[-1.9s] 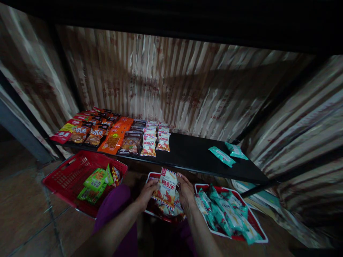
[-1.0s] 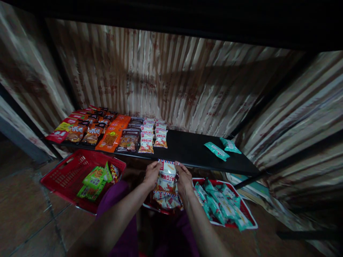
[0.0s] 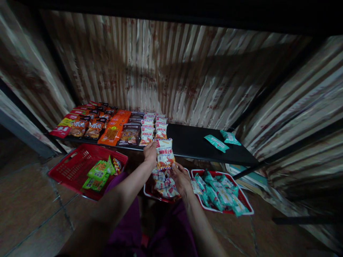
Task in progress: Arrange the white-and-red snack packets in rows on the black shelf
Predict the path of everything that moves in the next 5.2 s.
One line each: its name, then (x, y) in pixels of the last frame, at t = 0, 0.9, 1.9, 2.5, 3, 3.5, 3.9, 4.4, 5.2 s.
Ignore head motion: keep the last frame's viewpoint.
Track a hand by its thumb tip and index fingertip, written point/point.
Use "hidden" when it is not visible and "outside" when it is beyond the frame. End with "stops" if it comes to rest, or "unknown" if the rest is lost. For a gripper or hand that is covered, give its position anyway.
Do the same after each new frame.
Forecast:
white-and-red snack packet: (165, 153) (166, 152) (169, 153) (170, 154) (171, 153) (169, 148) (170, 149) (169, 147) (172, 142)
left hand: (157, 140)/(158, 142) (158, 136)/(158, 140) (165, 152)/(165, 151) (166, 151)/(166, 151) (169, 157)/(167, 153) (168, 151)/(166, 148) (165, 149)/(165, 148) (166, 149)/(165, 149) (167, 143)/(165, 145)
right hand: (172, 164)/(174, 163) (171, 164)/(174, 162) (179, 143)/(179, 144) (180, 143)/(181, 145) (182, 142)/(182, 145) (176, 149)/(175, 146) (176, 149)/(176, 147) (179, 148)/(179, 149) (174, 149)/(178, 150)

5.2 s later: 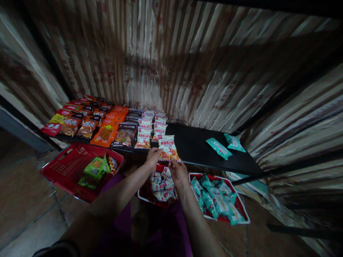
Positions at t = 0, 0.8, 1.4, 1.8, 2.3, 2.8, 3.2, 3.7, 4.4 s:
white-and-red snack packet: (168, 148) (173, 142) (169, 136) (165, 140) (166, 150) (168, 154) (165, 155) (165, 151) (164, 147)
left hand: (163, 149)/(161, 151) (165, 143)/(163, 141) (169, 139)/(170, 139) (164, 145)/(165, 143) (163, 156)/(166, 152) (165, 151)/(168, 147) (165, 142)/(164, 145) (162, 139)/(160, 142) (157, 136)/(156, 137)
right hand: (170, 158)/(174, 158) (174, 151)/(177, 150) (171, 152)/(170, 144) (166, 158)/(162, 149) (172, 140)/(171, 138) (173, 141)/(173, 142) (172, 141)/(172, 139) (171, 147)/(171, 145) (171, 157)/(173, 157)

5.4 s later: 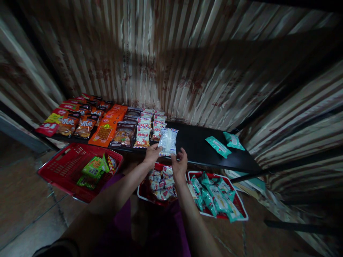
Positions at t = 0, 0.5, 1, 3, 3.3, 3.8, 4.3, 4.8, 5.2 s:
white-and-red snack packet: (168, 142) (169, 142) (169, 141) (160, 136) stops
left hand: (164, 147)/(164, 144) (164, 151)/(165, 145) (167, 148)/(172, 148) (156, 144)/(156, 137) (157, 146)/(155, 137) (158, 146)/(158, 136) (160, 144)/(157, 134) (161, 138)/(154, 129) (161, 138)/(155, 130)
right hand: (172, 154)/(180, 149) (169, 151)/(173, 140) unknown

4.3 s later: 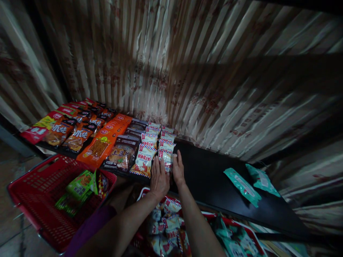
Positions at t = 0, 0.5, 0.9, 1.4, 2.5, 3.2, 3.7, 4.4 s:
white-and-red snack packet: (165, 160) (167, 161) (168, 162) (168, 163) (166, 169) stops
left hand: (166, 173)/(162, 159) (168, 165)/(160, 151) (167, 164)/(161, 152) (168, 166)/(162, 153) (146, 159)/(143, 148) (147, 155)/(141, 146) (146, 161)/(147, 151) (149, 219)/(154, 217)

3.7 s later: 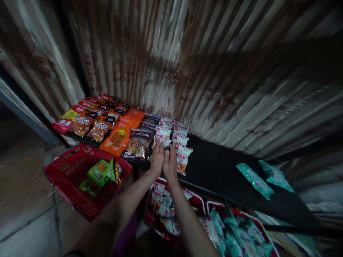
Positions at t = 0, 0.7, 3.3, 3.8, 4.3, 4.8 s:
white-and-red snack packet: hidden hidden hidden (189, 221) (200, 221) (221, 222)
left hand: (162, 153)/(163, 143) (166, 202)/(170, 201) unknown
right hand: (167, 152)/(170, 145) (169, 201)/(165, 195) (199, 229)/(194, 223) unknown

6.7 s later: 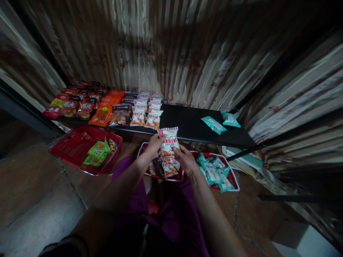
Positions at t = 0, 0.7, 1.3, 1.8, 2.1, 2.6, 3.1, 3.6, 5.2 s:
white-and-red snack packet: (169, 142) (166, 141) (163, 140) (165, 142) (167, 145) (167, 146) (170, 141) (180, 138) (174, 145)
left hand: (167, 135)/(166, 136) (164, 132)/(162, 134) (161, 131)/(158, 130) (166, 133)/(162, 132) (169, 133)/(167, 133) (170, 134)/(167, 136) (174, 127)/(173, 129) (170, 141)/(172, 137) (172, 151)/(170, 142)
right hand: (174, 147)/(173, 143) (165, 153)/(168, 153) (176, 148)/(176, 150) (173, 154)/(174, 155) (176, 155)/(178, 156) (177, 156)/(178, 155) (178, 153)/(178, 151) (183, 149)/(184, 150) (180, 131)/(179, 132)

